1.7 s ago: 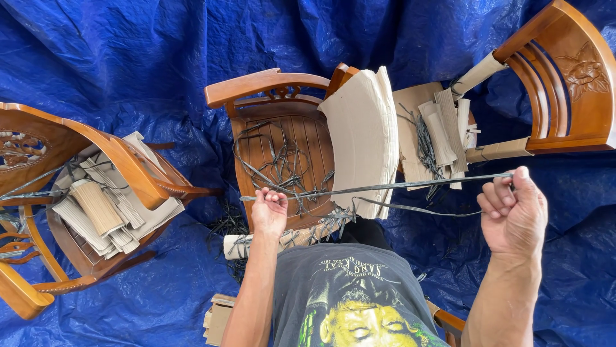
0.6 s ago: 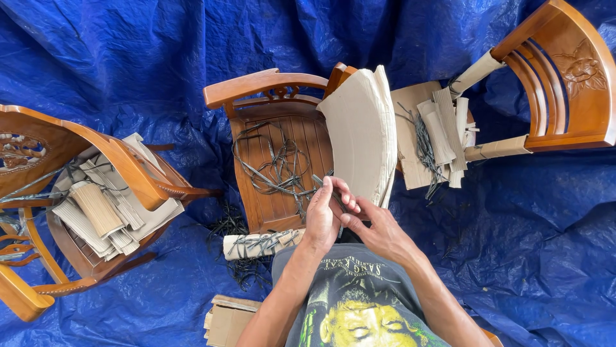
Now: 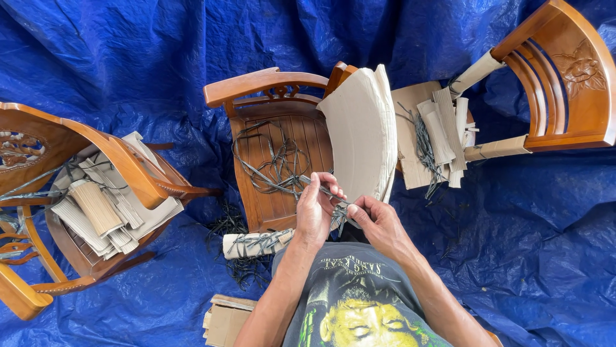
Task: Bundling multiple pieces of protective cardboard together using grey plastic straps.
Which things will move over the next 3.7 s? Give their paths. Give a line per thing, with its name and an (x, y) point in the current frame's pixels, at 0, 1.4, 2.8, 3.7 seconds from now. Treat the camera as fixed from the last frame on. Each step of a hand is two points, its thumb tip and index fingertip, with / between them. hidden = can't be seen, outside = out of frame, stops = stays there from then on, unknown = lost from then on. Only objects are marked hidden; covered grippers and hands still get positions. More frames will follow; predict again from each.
grey plastic strap: (337, 201) (364, 206) (413, 209) (386, 164)
left hand: (312, 174)/(332, 181) (356, 196)/(369, 201) (364, 172)/(361, 168) (393, 154)/(384, 162)
right hand: (350, 209)/(352, 218) (375, 215)/(372, 224) (401, 156)/(396, 158) (374, 134)/(369, 134)

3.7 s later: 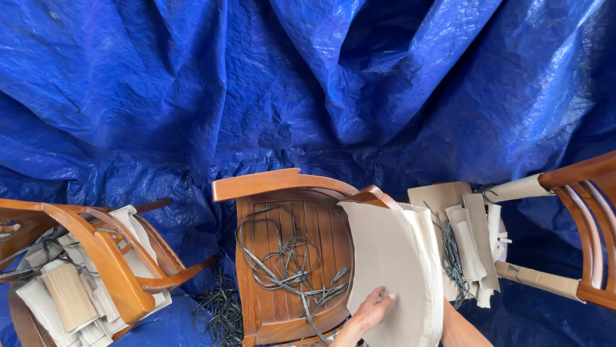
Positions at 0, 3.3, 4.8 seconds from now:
grey plastic strap: (383, 294) (331, 283) (425, 231)
left hand: (393, 293)/(381, 287) (340, 281)/(331, 277) (323, 224)/(308, 211)
right hand: (373, 251)/(367, 244) (385, 328)/(387, 314) (408, 239)/(401, 237)

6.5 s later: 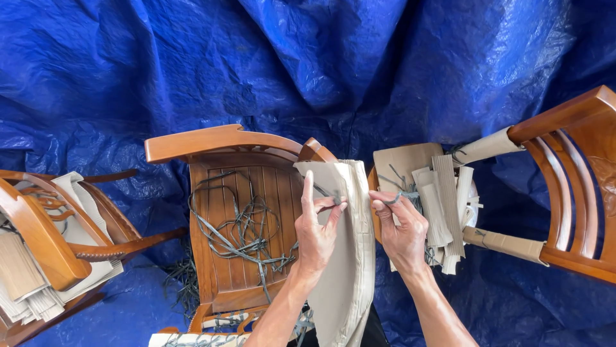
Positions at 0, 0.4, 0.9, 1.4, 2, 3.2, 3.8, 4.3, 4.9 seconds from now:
grey plastic strap: (339, 200) (356, 213) (329, 242) (328, 249) (319, 252) (283, 246) (278, 240) (268, 224) (261, 234)
left hand: (343, 205)/(308, 173) (350, 215)/(350, 206) (337, 268)/(337, 260) (340, 272)/(337, 269) (324, 267)/(318, 269) (277, 303)/(270, 302) (254, 308)/(246, 305) (229, 302)/(224, 300) (230, 286)/(231, 292)
right hand: (375, 201)/(372, 191) (368, 207)/(366, 197) (383, 242)/(374, 238) (371, 253)/(366, 251) (390, 244)/(379, 241) (374, 262)/(370, 261) (365, 253)/(368, 252) (371, 247)/(363, 241) (385, 230)/(377, 228)

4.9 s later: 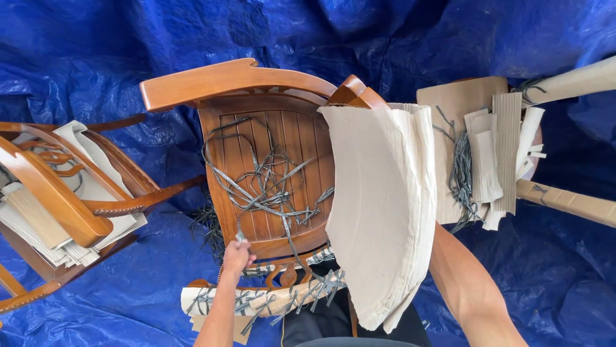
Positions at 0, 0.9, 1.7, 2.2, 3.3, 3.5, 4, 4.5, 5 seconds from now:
grey plastic strap: (274, 188) (403, 255) (441, 249) (418, 242) (406, 234) (408, 221) (405, 219) (402, 210) (402, 210)
left hand: (245, 239)/(246, 244) (412, 282)/(400, 279) (460, 295)/(459, 282) (395, 273)/(403, 263) (385, 217)/(387, 219) (384, 207)/(382, 208) (373, 209)/(373, 215) (376, 202)/(375, 207) (374, 201)/(375, 206)
right hand: (412, 184)/(402, 181) (436, 245)/(428, 233) (416, 242)/(410, 237) (403, 232)/(397, 232) (414, 256)/(419, 254) (422, 232)/(416, 228) (436, 222)/(431, 223) (437, 210)/(429, 210) (438, 205)/(429, 206)

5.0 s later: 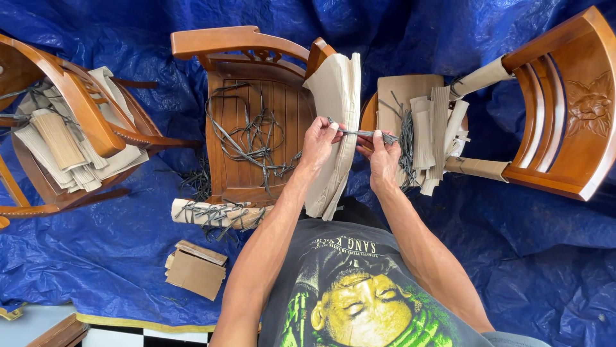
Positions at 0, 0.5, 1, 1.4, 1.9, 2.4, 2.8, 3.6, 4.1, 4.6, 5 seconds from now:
grey plastic strap: (354, 133) (353, 127) (354, 122) (355, 124) (354, 125) (352, 126) (350, 127) (350, 123) (354, 115) (344, 128) (352, 127)
left hand: (335, 124)/(336, 128) (333, 120)/(335, 124) (332, 118)/(335, 120) (333, 117)/(336, 120) (328, 117)/(331, 121) (324, 124)/(326, 127) (326, 126)/(328, 128) (345, 126)/(343, 125) (350, 120)/(342, 118) (330, 110)/(342, 105) (350, 129)/(351, 119)
right hand: (378, 131)/(373, 133) (378, 120)/(372, 122) (379, 120)/(373, 121) (379, 124)/(373, 126) (380, 125)/(372, 126) (366, 133)/(358, 126) (368, 130)/(359, 130) (353, 116)/(354, 117) (353, 118)/(354, 123) (351, 121)/(351, 126) (354, 128)/(356, 129)

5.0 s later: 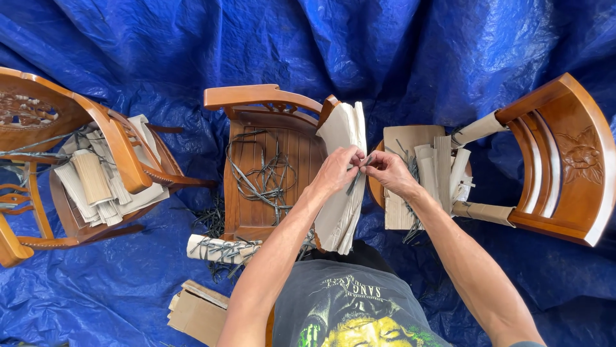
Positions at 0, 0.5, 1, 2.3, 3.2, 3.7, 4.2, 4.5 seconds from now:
right hand: (362, 168)/(364, 169) (363, 170)/(366, 163) (363, 175)/(364, 166) (367, 178)/(368, 176) (364, 181)/(367, 182) stops

